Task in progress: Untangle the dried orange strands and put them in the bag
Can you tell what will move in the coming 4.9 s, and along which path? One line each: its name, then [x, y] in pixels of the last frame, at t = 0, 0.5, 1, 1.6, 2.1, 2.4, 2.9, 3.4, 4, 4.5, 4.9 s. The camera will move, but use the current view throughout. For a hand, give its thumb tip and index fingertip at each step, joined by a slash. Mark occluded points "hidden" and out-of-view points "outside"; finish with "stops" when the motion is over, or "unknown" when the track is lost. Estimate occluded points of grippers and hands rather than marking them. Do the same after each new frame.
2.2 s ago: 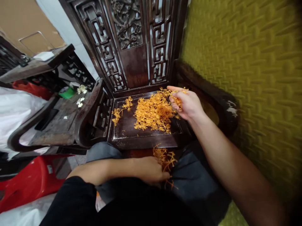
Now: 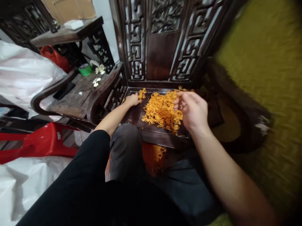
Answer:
branching orange sprig: [141, 95] [137, 104] [162, 110] [155, 112] [148, 102] [152, 101] [160, 111] [139, 104] [146, 107] stops
left hand: [143, 100]/[140, 93] [142, 103]/[140, 96] [163, 103]/[161, 101] [161, 102]/[152, 99] [149, 88]/[143, 88] [148, 87]/[143, 88] [155, 94]/[148, 95] [141, 89]/[133, 89] [145, 89]/[138, 89] [144, 87]/[136, 89] [145, 86]/[134, 89]
right hand: [189, 92]/[183, 94] [219, 79]/[212, 83] [191, 83]/[172, 86] [182, 79]/[182, 94] [191, 76]/[185, 89] [189, 77]/[178, 89] [167, 88]/[168, 98] [195, 82]/[194, 90] [175, 88]/[172, 98] [164, 93]/[159, 98] [168, 94]/[165, 100]

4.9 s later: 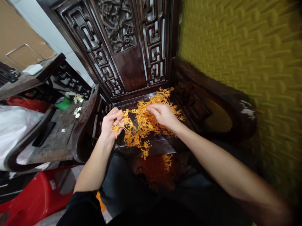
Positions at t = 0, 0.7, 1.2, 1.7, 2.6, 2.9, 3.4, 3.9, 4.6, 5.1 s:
branching orange sprig: [133, 129] [132, 114] [130, 116] [130, 122] [141, 130] [144, 125] [134, 129] [117, 126] [107, 124] [133, 129]
left hand: [122, 111]/[113, 116] [131, 114]/[123, 120] [125, 111]/[116, 119] [122, 111]/[114, 118] [131, 113]/[124, 113] [133, 113]/[125, 115] [121, 111]/[114, 115] [105, 110]/[99, 112] [98, 110]/[94, 112] [129, 119]/[127, 116]
right hand: [148, 108]/[148, 114] [145, 105]/[141, 112] [157, 99]/[155, 104] [162, 95]/[161, 102] [140, 117]/[139, 121] [153, 101]/[155, 107] [142, 110]/[142, 114] [150, 110]/[152, 114] [153, 108]/[153, 110] [142, 118]/[139, 115]

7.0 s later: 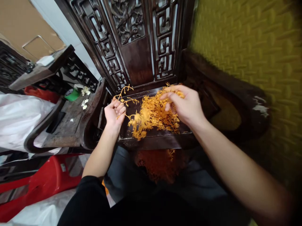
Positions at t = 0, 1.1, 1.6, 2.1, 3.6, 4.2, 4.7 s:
branching orange sprig: [130, 114] [142, 130] [141, 117] [128, 114] [132, 117] [140, 118] [141, 114]
handful of orange bits: [177, 95] hidden hidden hidden [189, 90] [155, 120] [157, 114]
left hand: [119, 102]/[114, 102] [149, 126]/[151, 117] [137, 107]/[137, 111] [131, 103]/[127, 99] [134, 104]/[133, 101] [140, 114]/[142, 112] [142, 111]/[143, 106]
right hand: [169, 91]/[167, 90] [144, 123]/[148, 127] [151, 105]/[149, 106] unknown

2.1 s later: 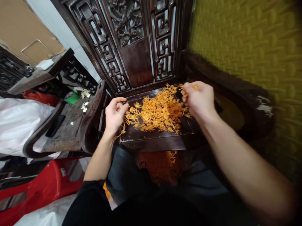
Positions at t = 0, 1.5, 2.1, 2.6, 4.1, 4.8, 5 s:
branching orange sprig: [129, 117] [133, 119] [141, 120] [143, 116] [139, 110] [140, 113] [131, 110]
handful of orange bits: hidden [191, 91] [157, 122] [158, 116] [168, 106] [179, 98] [179, 96]
left hand: [131, 105]/[128, 102] [135, 107]/[134, 103] [141, 117]/[143, 114] [143, 113]/[144, 109] [133, 106]/[132, 107] [134, 106]/[133, 107] [121, 101]/[120, 103]

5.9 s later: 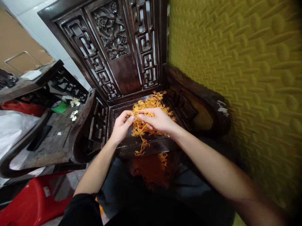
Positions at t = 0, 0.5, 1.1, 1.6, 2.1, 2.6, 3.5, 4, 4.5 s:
branching orange sprig: [138, 126] [122, 124] [125, 117] [141, 124] [143, 123] [135, 120] [126, 118] [124, 120] [129, 128]
handful of orange bits: [149, 115] [168, 100] [159, 112] [149, 113] [151, 115] [149, 114] [155, 109] [153, 113] [153, 110]
left hand: [134, 116]/[134, 116] [122, 112]/[119, 114] [119, 112]/[119, 111] [138, 125]/[138, 124] [140, 120]/[136, 121] [135, 116]/[133, 113] [127, 113]/[127, 115] [118, 113]/[121, 113] [129, 120]/[132, 120]
right hand: [139, 115]/[136, 116] [154, 98]/[157, 100] [154, 107]/[149, 100] [138, 113]/[141, 116] [140, 114]/[142, 116] [138, 116]/[137, 115] [145, 111]/[142, 108] [146, 111]/[148, 115] [141, 112]/[141, 108]

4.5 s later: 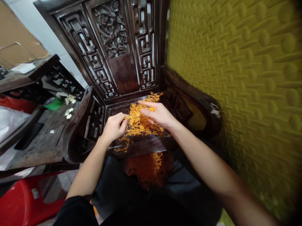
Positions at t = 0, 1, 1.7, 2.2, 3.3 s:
branching orange sprig: [126, 127] [126, 132] [129, 124] [133, 122] [105, 120]
handful of orange bits: [151, 110] [163, 108] [154, 108] [155, 109] [148, 121]
left hand: [127, 119]/[130, 119] [125, 114]/[126, 117] [128, 108]/[128, 114] [140, 119]/[128, 118] [92, 99]/[95, 109]
right hand: [139, 111]/[139, 107] [154, 103]/[156, 106] [144, 105]/[148, 106] [147, 105]/[151, 106] [138, 124]/[142, 125]

